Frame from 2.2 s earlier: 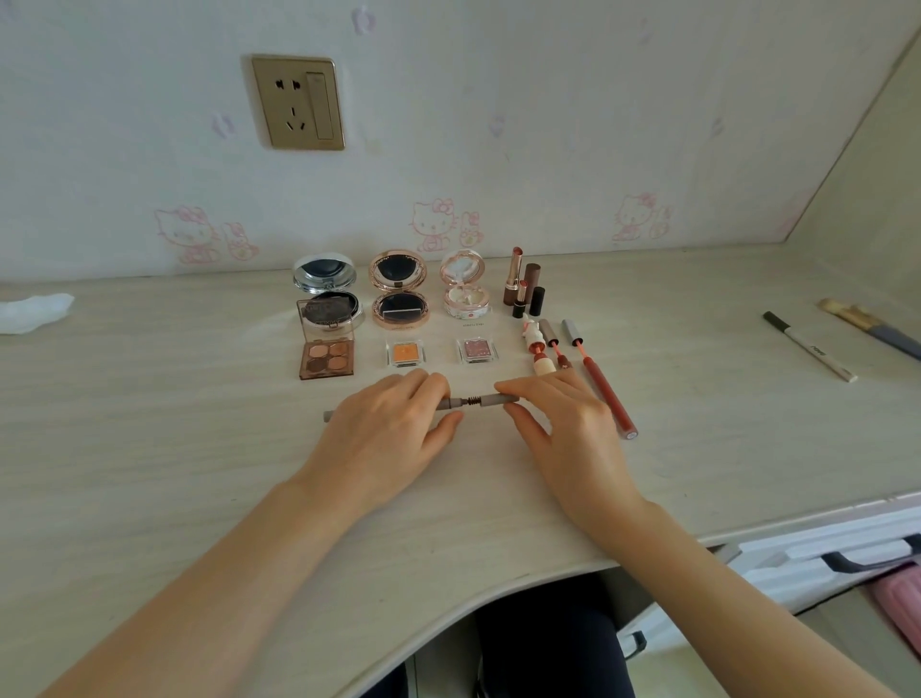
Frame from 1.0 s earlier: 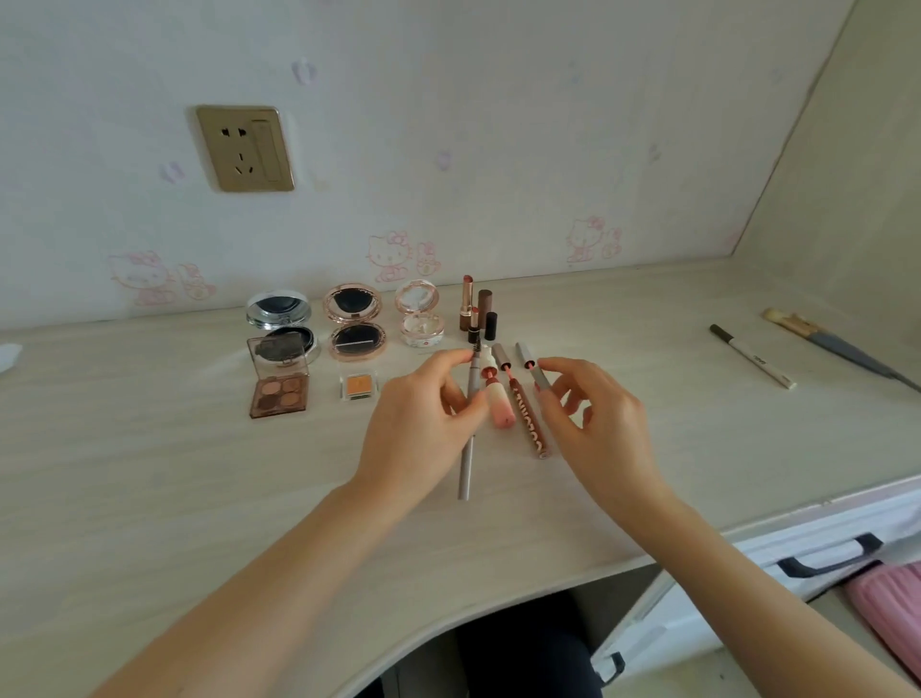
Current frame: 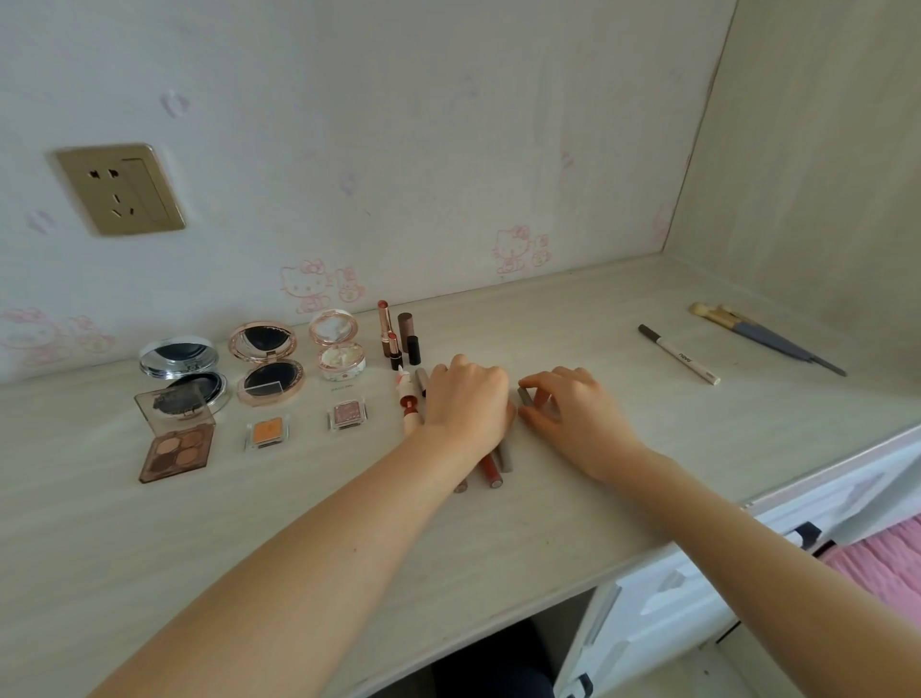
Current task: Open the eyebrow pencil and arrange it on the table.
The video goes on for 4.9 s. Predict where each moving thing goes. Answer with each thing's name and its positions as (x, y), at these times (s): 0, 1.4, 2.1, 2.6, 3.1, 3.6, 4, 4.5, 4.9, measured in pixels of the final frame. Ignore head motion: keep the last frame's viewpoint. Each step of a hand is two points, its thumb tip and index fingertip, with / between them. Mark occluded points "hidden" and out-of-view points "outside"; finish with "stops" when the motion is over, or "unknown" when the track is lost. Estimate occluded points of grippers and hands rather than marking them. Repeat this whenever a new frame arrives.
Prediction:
gray eyebrow pencil: (502, 443) (478, 427) (476, 404) stops
light gray pencil cap: (525, 397) (483, 403) (488, 401) stops
white eyeliner pen: (682, 357) (682, 357) (682, 357) (679, 356) (680, 360) (646, 341) (561, 354) (368, 380) (259, 428)
dark gray eyeliner cap: (649, 332) (649, 332) (649, 332) (650, 333) (647, 337) (602, 313) (517, 316) (348, 318) (275, 358)
left hand: (501, 388)/(490, 396) (502, 440)/(485, 411) (561, 386)/(564, 372) (649, 341)/(641, 326) (657, 334)/(634, 332) (618, 326)/(600, 306) (535, 332)/(511, 303) (371, 372)/(378, 360) (273, 414)/(279, 398)
right hand: (522, 404)/(520, 381) (494, 405)/(481, 395) (619, 391)/(607, 372) (705, 366)/(705, 356) (707, 364)/(702, 360) (676, 360)/(668, 353) (594, 391)/(582, 378) (384, 432)/(394, 430) (321, 451)/(319, 453)

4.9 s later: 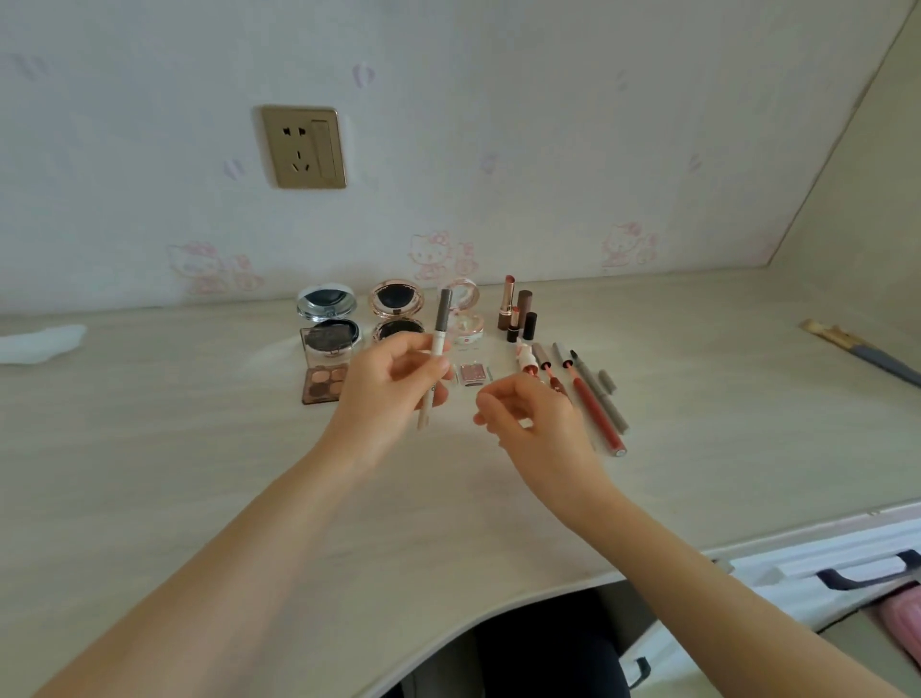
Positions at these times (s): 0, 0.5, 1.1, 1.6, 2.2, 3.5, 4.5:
white eyeliner pen: (435, 367) (408, 429) (423, 439) (409, 434) (392, 427) (640, 389) (630, 402)
dark gray eyeliner cap: (443, 309) (453, 424) (447, 437) (448, 433) (476, 420) (682, 389) (663, 394)
left hand: (444, 357)/(452, 344) (431, 428)/(429, 421) (445, 440)/(424, 447) (452, 439)/(435, 434) (417, 424)/(398, 422) (660, 380)/(657, 366) (658, 416)/(650, 390)
right hand: (482, 395)/(478, 398) (468, 421)/(456, 412) (469, 444)/(455, 430) (484, 433)/(462, 423) (491, 422)/(489, 409) (676, 393)/(675, 377) (679, 398)/(659, 383)

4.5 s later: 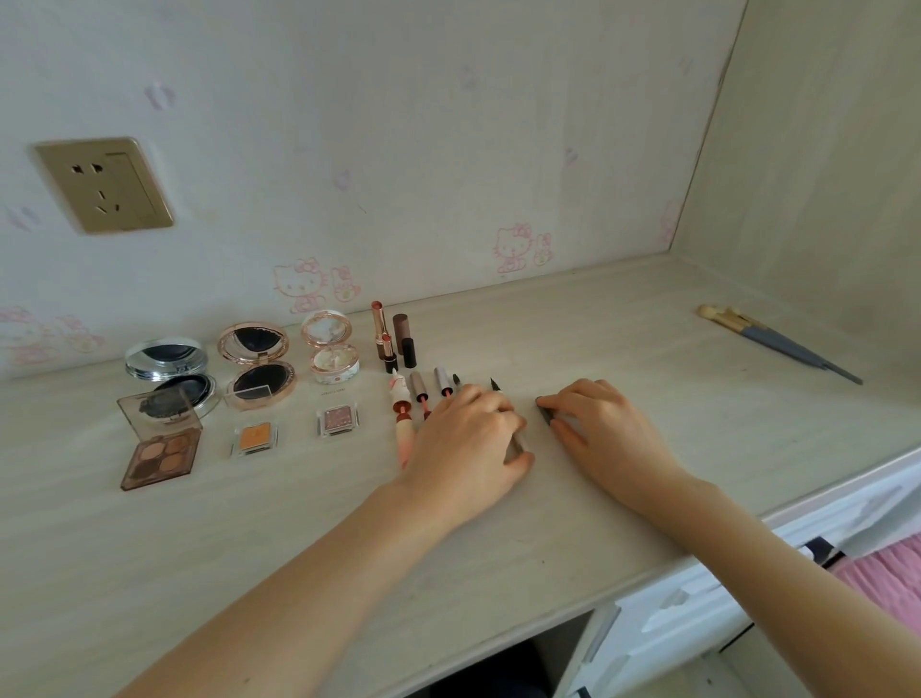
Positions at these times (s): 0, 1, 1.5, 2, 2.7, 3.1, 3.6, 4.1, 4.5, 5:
white eyeliner pen: (509, 429) (497, 415) (491, 408) stops
dark gray eyeliner cap: (547, 413) (513, 403) (497, 399) stops
pair of thick makeup brushes: (761, 337) (761, 337) (761, 337) (761, 337) (770, 351) (761, 341) (774, 350) (707, 322) (702, 314) (686, 330)
bunch of thin makeup brushes: (784, 341) (784, 341) (784, 341) (784, 341) (801, 346) (800, 348) (824, 340) (808, 324) (774, 325) (771, 322)
left hand: (534, 443)/(529, 412) (540, 393)/(530, 385) (672, 349)/(674, 349) (738, 316)/(709, 322) (748, 318)/(717, 320) (711, 319)/(696, 318) (752, 318)/(710, 307) (714, 313)/(701, 313) (699, 328)/(684, 320) (697, 326)/(678, 332)
right hand: (561, 417)/(541, 401) (575, 392)/(562, 370) (758, 360)/(749, 351) (818, 321)/(801, 323) (795, 345)/(799, 349) (805, 343)/(809, 353) (790, 335)/(806, 341) (801, 324)/(797, 341) (767, 329)/(784, 333) (791, 339)/(789, 325)

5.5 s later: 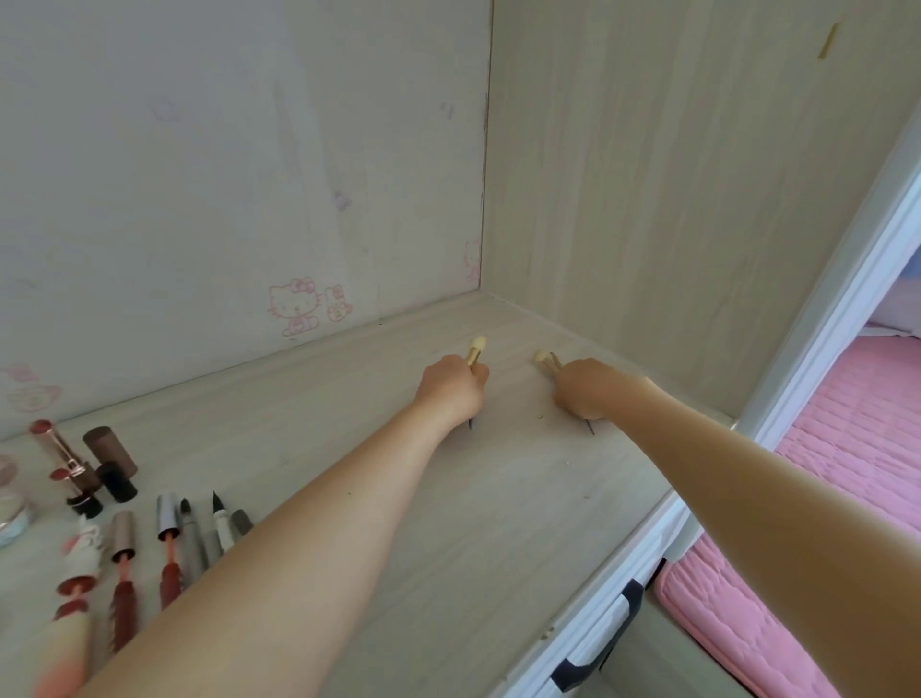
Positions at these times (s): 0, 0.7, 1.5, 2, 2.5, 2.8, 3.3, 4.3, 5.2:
pair of thick makeup brushes: (472, 374) (324, 446) hidden hidden hidden hidden hidden hidden hidden
bunch of thin makeup brushes: (566, 383) (485, 428) outside outside outside outside outside outside outside
left hand: (474, 364)/(466, 386) (377, 382)/(387, 413) outside outside outside outside outside outside outside
right hand: (572, 387)/(568, 385) (491, 409)/(476, 421) (77, 624)/(43, 678) outside outside outside outside outside outside

